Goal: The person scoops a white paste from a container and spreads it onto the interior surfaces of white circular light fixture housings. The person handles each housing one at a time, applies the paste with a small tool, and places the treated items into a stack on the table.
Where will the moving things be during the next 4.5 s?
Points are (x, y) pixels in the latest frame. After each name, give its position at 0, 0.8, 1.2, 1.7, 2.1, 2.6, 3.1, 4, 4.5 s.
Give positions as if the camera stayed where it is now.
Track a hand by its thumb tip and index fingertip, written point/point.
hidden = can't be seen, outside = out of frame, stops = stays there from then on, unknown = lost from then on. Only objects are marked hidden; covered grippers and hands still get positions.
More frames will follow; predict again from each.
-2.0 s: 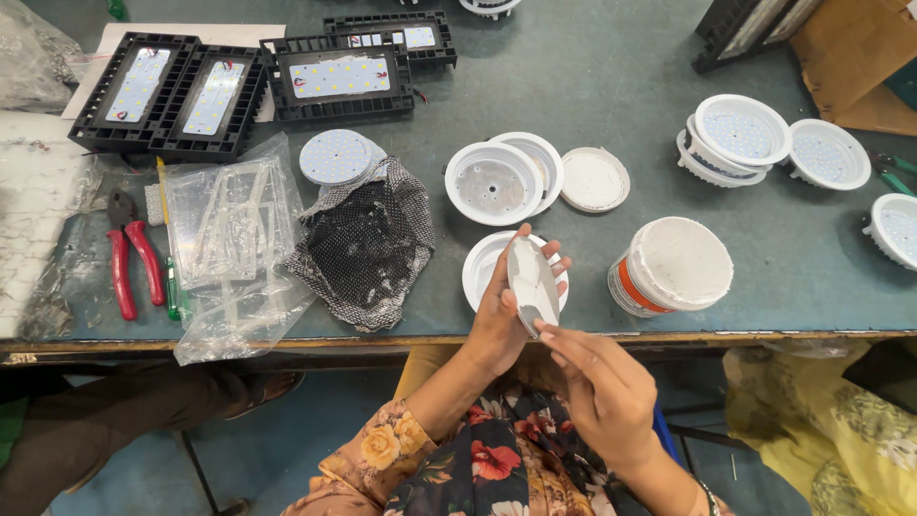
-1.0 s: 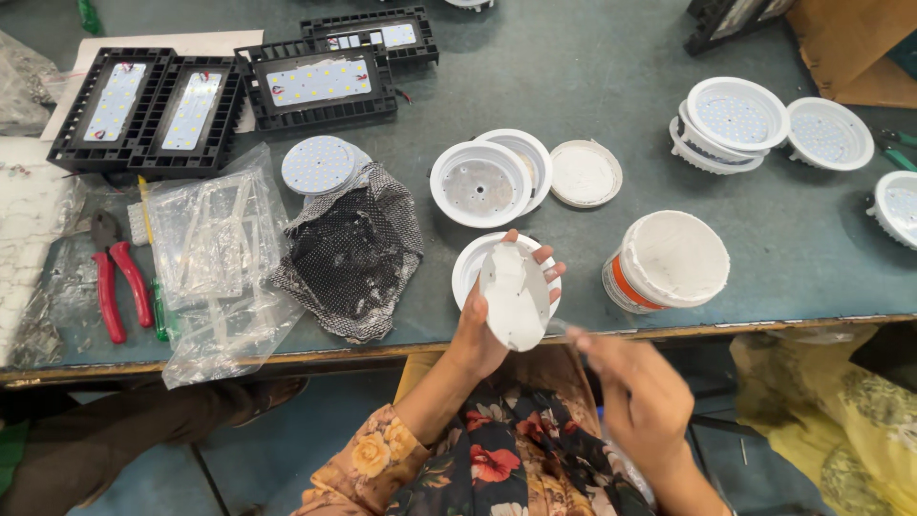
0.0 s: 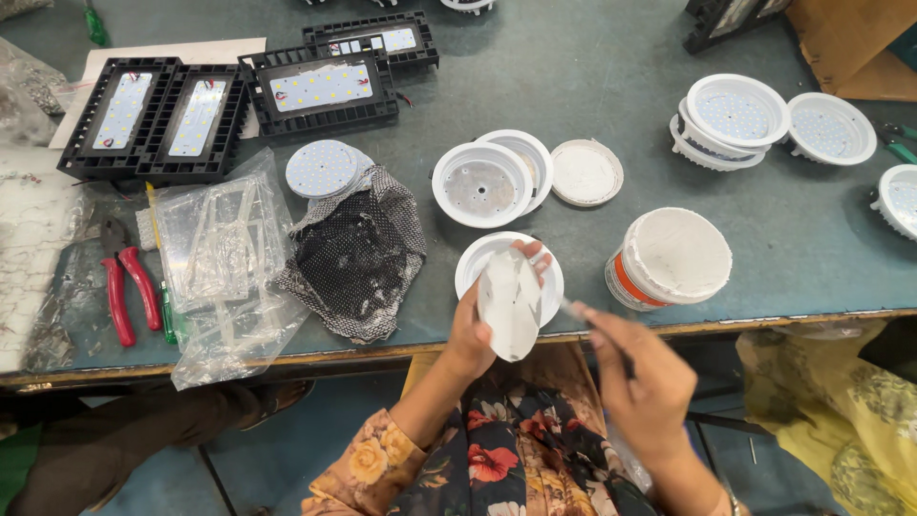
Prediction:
round LED board: (509, 304) (503, 301) (524, 315) (503, 309) (507, 311) (497, 297) (513, 326) (492, 307) (515, 280)
small metal scraper: (570, 308) (548, 318) (542, 286) (547, 296) (536, 305) (529, 347) (564, 299) (565, 314) (601, 313)
left hand: (489, 332)/(521, 242) (469, 306)/(523, 245) (511, 353)/(528, 251) (479, 342)/(508, 244) (477, 335)/(522, 246) (484, 326)/(494, 236) (495, 369)/(522, 259) (446, 316)/(515, 249) (541, 317)/(524, 236)
right hand: (585, 331)/(580, 309) (579, 344)/(568, 326) (562, 315)/(556, 294) (582, 326)/(571, 303) (571, 329)/(555, 318) (561, 375)/(551, 359) (577, 307)/(575, 288) (581, 334)/(577, 313) (624, 330)/(624, 310)

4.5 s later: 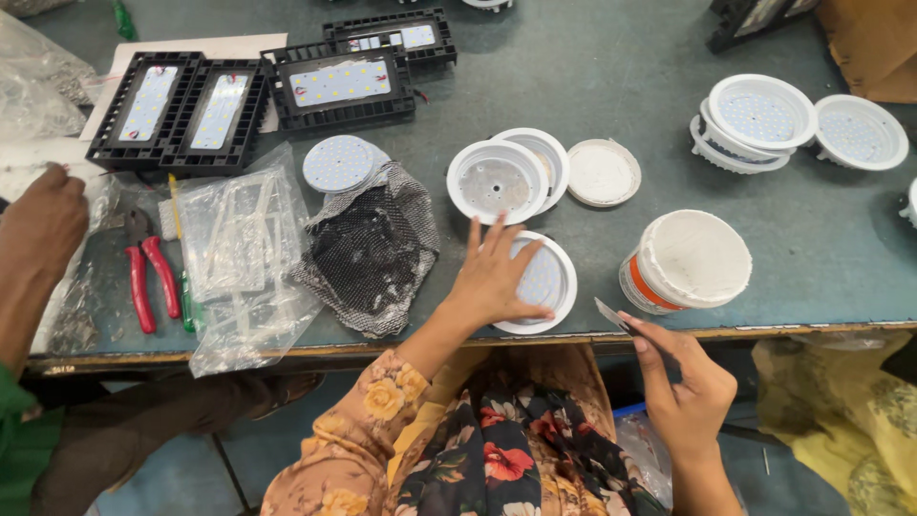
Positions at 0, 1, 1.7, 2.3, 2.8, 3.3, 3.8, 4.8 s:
round LED board: (529, 281) (518, 285) (523, 287) (526, 285) (527, 285) (523, 282) (536, 272) (661, 66)
small metal scraper: (616, 318) (585, 306) (531, 263) (568, 257) (571, 258) (612, 248) (831, 351) (798, 299)
white round light housing: (526, 282) (526, 282) (522, 280) (523, 279) (525, 280) (524, 279) (540, 268) (663, 63)
left hand: (554, 319)/(540, 237) (421, 272)/(408, 242) (521, 345)/(475, 253) (520, 344)/(475, 255) (520, 345)/(477, 256) (517, 339)/(476, 258) (497, 249)/(497, 238) (592, 191)/(606, 145)
right hand: (638, 336)/(639, 316) (601, 310)/(597, 295) (537, 260)/(539, 252) (577, 254)/(578, 245) (577, 255)/(579, 248) (635, 254)/(634, 241) (852, 365)/(848, 352) (822, 319)/(824, 301)

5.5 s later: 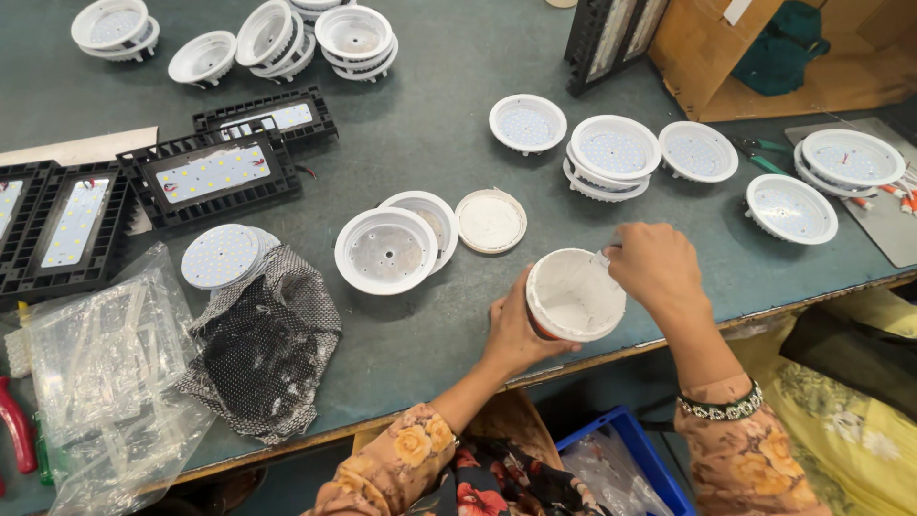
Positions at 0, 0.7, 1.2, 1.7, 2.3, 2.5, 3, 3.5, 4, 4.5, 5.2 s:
small metal scraper: (605, 255) (582, 244) (563, 248) (541, 259) (520, 282) (525, 298) (584, 291) (585, 292) (583, 291) (611, 281) (582, 316)
white round light housing: (385, 251) (385, 251) (385, 251) (385, 251) (385, 251) (385, 251) (385, 251) (385, 251) (389, 249) (421, 323) (455, 378)
white paste tub with orange label: (575, 297) (573, 297) (574, 297) (565, 303) (558, 309) stops
left hand: (577, 354)/(527, 267) (578, 351)/(536, 271) (576, 351)/(535, 269) (539, 349)/(539, 267) (522, 350)/(541, 273) (521, 350)/(543, 274) (522, 352)/(538, 276) (433, 317)/(422, 265) (357, 246)/(336, 240) (380, 302)/(383, 289) (421, 350)/(426, 337)
right hand: (610, 252)/(622, 248) (582, 246)/(587, 243) (563, 250)/(564, 247) (549, 260)/(543, 256) (538, 289)/(526, 283) (555, 308)/(530, 306) (609, 301)/(592, 282) (615, 309)/(596, 300) (610, 309)/(592, 297) (616, 278)/(608, 270) (625, 337)/(591, 320)

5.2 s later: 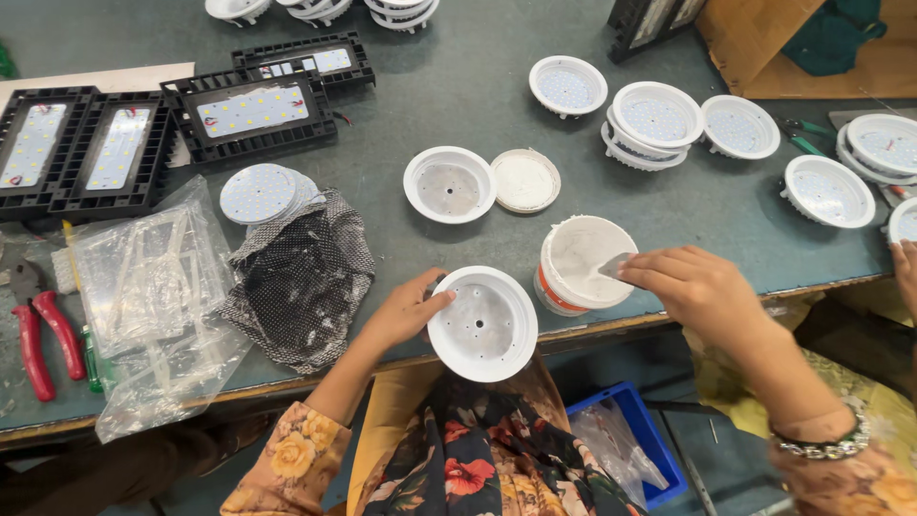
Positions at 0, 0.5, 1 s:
small metal scraper: (616, 267) (635, 279) (614, 224)
right hand: (658, 289)/(626, 270) (678, 298)/(640, 282) (622, 217)/(611, 212)

